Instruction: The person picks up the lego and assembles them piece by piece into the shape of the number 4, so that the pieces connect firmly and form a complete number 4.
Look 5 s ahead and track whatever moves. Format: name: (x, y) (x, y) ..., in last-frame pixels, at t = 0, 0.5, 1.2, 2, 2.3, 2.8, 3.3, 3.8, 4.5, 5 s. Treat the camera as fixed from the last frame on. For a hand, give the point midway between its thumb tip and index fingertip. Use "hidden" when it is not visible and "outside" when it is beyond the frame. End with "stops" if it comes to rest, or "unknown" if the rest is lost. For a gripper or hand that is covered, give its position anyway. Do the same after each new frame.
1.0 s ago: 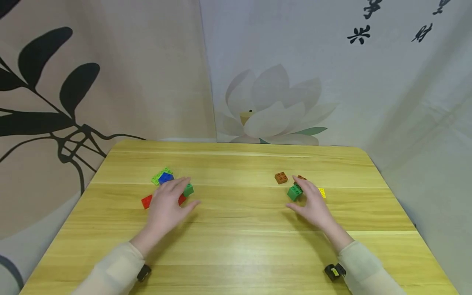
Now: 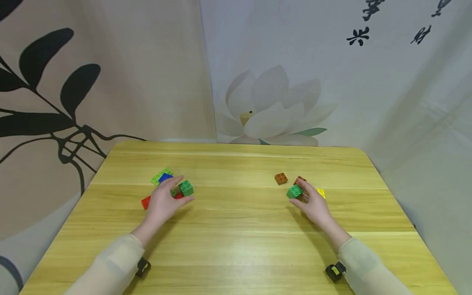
green square brick: (294, 193) (293, 193) (268, 197) (246, 196) stops
green square brick: (187, 188) (186, 188) (186, 189) (191, 188) (199, 189) (215, 187) (232, 184) (244, 185) stops
left hand: (183, 187) (181, 186) (181, 188) (187, 187) (195, 186) (211, 185) (228, 181) (239, 183) (242, 185) (243, 185)
right hand: (290, 189) (289, 191) (265, 195) (242, 195) stops

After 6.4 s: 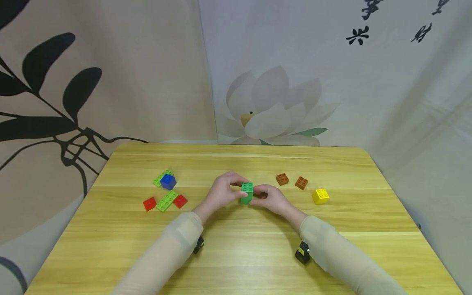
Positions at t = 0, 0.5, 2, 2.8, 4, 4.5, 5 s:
right hand: (245, 197) (245, 197) (246, 192) (245, 187) (245, 192) stops

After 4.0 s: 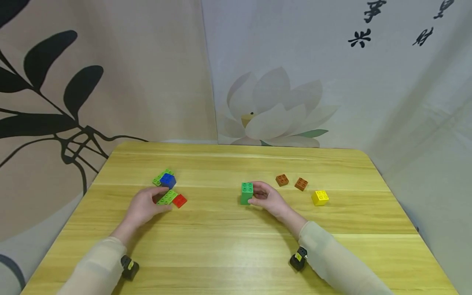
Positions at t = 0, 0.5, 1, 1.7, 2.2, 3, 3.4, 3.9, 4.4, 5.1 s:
lime green long plate: (167, 198) (167, 197) (167, 194) (196, 186) (221, 185) (240, 185) stops
left hand: (166, 197) (165, 198) (165, 193) (193, 186) (219, 185) (238, 184) stops

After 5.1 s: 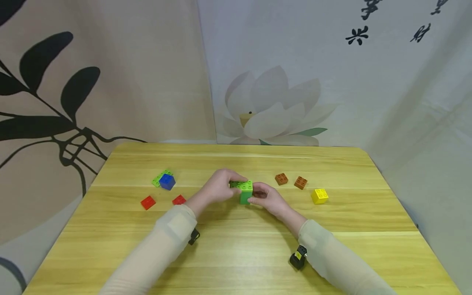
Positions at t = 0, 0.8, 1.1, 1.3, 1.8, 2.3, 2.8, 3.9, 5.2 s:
left hand: (240, 186) (237, 182) (225, 179) (213, 177) (187, 174) (165, 172) (153, 172) (157, 178) (159, 177)

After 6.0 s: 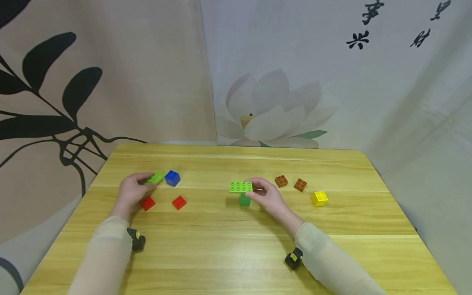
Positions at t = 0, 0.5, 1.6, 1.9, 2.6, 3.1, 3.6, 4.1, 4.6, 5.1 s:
lime green long plate: (155, 179) (162, 173) (226, 182) (229, 183) stops
left hand: (151, 179) (158, 174) (225, 182) (228, 183) stops

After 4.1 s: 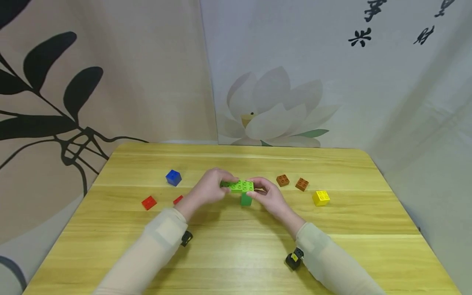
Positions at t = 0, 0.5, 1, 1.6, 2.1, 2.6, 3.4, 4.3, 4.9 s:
left hand: (230, 185) (230, 185) (230, 183) (230, 182) (212, 178) (180, 180) (147, 192) (147, 201) (148, 203)

